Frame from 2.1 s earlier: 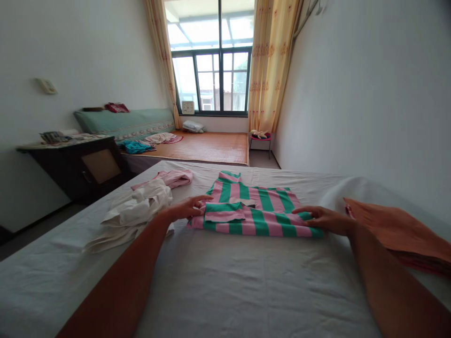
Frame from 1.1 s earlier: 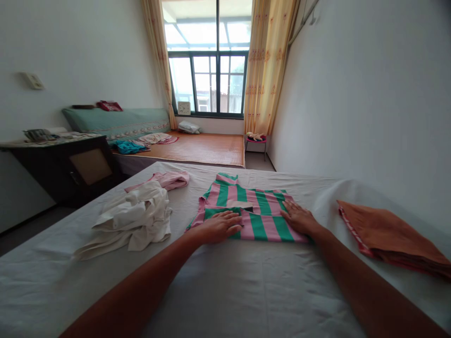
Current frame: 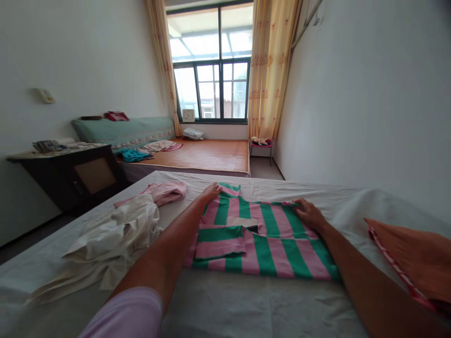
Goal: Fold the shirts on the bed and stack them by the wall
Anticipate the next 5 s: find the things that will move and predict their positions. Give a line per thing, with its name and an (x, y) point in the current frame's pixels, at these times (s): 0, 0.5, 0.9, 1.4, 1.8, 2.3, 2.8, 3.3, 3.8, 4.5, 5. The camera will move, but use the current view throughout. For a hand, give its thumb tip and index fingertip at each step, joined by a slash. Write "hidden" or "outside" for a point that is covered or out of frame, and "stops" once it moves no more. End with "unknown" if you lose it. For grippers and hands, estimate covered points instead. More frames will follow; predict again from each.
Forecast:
green and pink striped shirt: (257, 235) (255, 234) (259, 252) (258, 251) (259, 250) (260, 247) (252, 251) (253, 251) (258, 245) stops
left hand: (222, 188)/(219, 184) (223, 186)/(227, 179) (208, 246)/(214, 235) (196, 247)/(211, 225) (209, 245)/(212, 243) (212, 220)/(211, 207) (211, 226)/(215, 206) (204, 219)/(206, 203) (232, 244)/(236, 228) (231, 246)/(238, 231) (229, 247)/(237, 233)
right hand: (293, 207)/(291, 203) (299, 207)/(299, 205) (313, 247)/(307, 240) (314, 242)/(309, 239) (313, 244)/(307, 241) (313, 244)/(308, 243) (238, 226)/(241, 216) (234, 223)/(234, 215) (265, 234)/(266, 221) (306, 234)/(319, 236) (308, 242)/(313, 247)

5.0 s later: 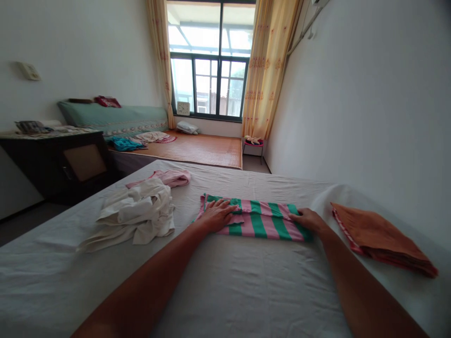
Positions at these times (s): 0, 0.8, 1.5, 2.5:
green and pink striped shirt: (254, 218) (221, 220) stops
left hand: (232, 216)/(238, 207) (224, 195)/(230, 200) (217, 200)/(222, 192) (222, 209)/(223, 203)
right hand: (289, 215)/(293, 219) (229, 191)/(228, 193) (229, 216)/(227, 205) (238, 208)/(237, 211)

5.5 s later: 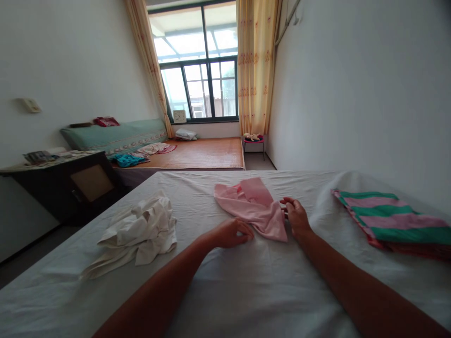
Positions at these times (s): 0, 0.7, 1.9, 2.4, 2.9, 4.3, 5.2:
light pink T-shirt: (252, 207) (254, 228) (267, 224) (270, 228) (269, 228) (258, 215) (253, 221)
left hand: (251, 241)/(253, 243) (226, 204)/(228, 200) (236, 213)/(239, 212) (234, 226)/(243, 209) (228, 230)/(229, 232) (221, 173)/(222, 167) (203, 231)/(208, 229)
right hand: (286, 202)/(283, 198) (243, 294)/(238, 296) (275, 221)/(270, 218) (286, 302)/(268, 299) (293, 286)/(271, 277) (287, 172)/(287, 167) (316, 263)/(300, 249)

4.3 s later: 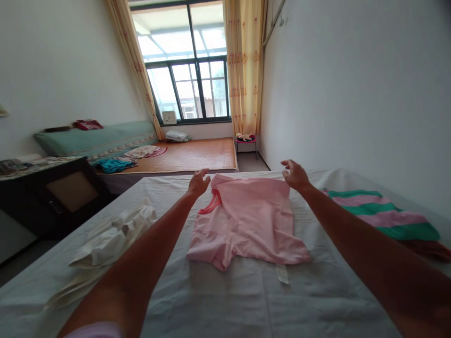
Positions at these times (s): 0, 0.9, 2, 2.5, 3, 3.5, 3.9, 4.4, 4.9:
light pink T-shirt: (248, 221) (241, 229) (240, 219) (240, 219) (244, 223) (242, 222) stops
left hand: (209, 178)/(210, 171) (188, 244)/(195, 241) (198, 207)/(201, 207) (197, 232)/(202, 227) (200, 222)/(203, 218) (202, 216)/(209, 208) (230, 243)/(234, 224) (212, 226)/(213, 214) (203, 223)/(200, 212)
right hand: (276, 175)/(276, 170) (305, 272)/(290, 257) (288, 220)/(284, 217) (289, 241)/(285, 239) (296, 225)/(295, 224) (287, 221)/(283, 213) (262, 250)/(258, 230) (244, 225)/(241, 213) (263, 203)/(265, 195)

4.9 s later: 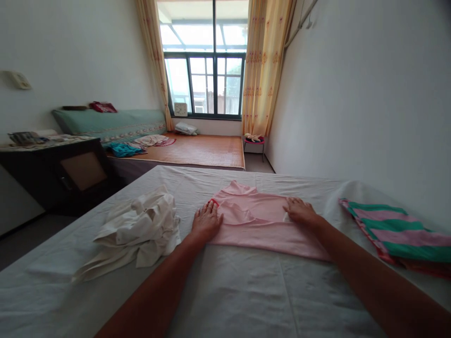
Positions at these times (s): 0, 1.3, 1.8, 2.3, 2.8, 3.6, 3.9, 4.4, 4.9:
light pink T-shirt: (257, 219) (260, 219) (261, 220) (263, 220) (261, 221) (253, 220) (260, 226) (263, 227) (259, 230)
left hand: (222, 216)/(219, 205) (220, 211)/(221, 211) (212, 219)/(219, 221) (227, 221)/(229, 221) (222, 221)/(232, 220) (218, 216)/(226, 212) (215, 213)/(223, 196) (217, 209)/(225, 205) (219, 216)/(226, 215)
right hand: (282, 205)/(282, 197) (248, 217)/(245, 208) (258, 218)/(252, 221) (247, 224)/(245, 222) (256, 223)/(254, 224) unknown

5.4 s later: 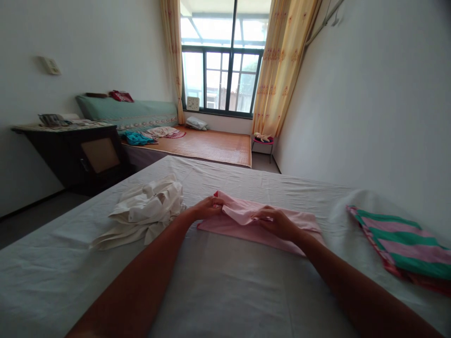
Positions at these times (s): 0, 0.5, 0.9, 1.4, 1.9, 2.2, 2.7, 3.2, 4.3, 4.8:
light pink T-shirt: (258, 223) (259, 222) (259, 222) (259, 223) (268, 225) (267, 224) (265, 224) (237, 219) (238, 214) (294, 206)
left hand: (224, 210)/(229, 211) (216, 195)/(221, 191) (224, 191)/(227, 192) (233, 204)/(240, 204) (240, 216)/(246, 207) (242, 216)/(246, 206) (254, 226)/(261, 215) (228, 192)/(234, 198) (231, 214)/(232, 203) (230, 203)/(231, 198)
right hand: (257, 221)/(254, 222) (259, 210)/(256, 204) (251, 208)/(247, 208) (263, 199)/(257, 198) unknown

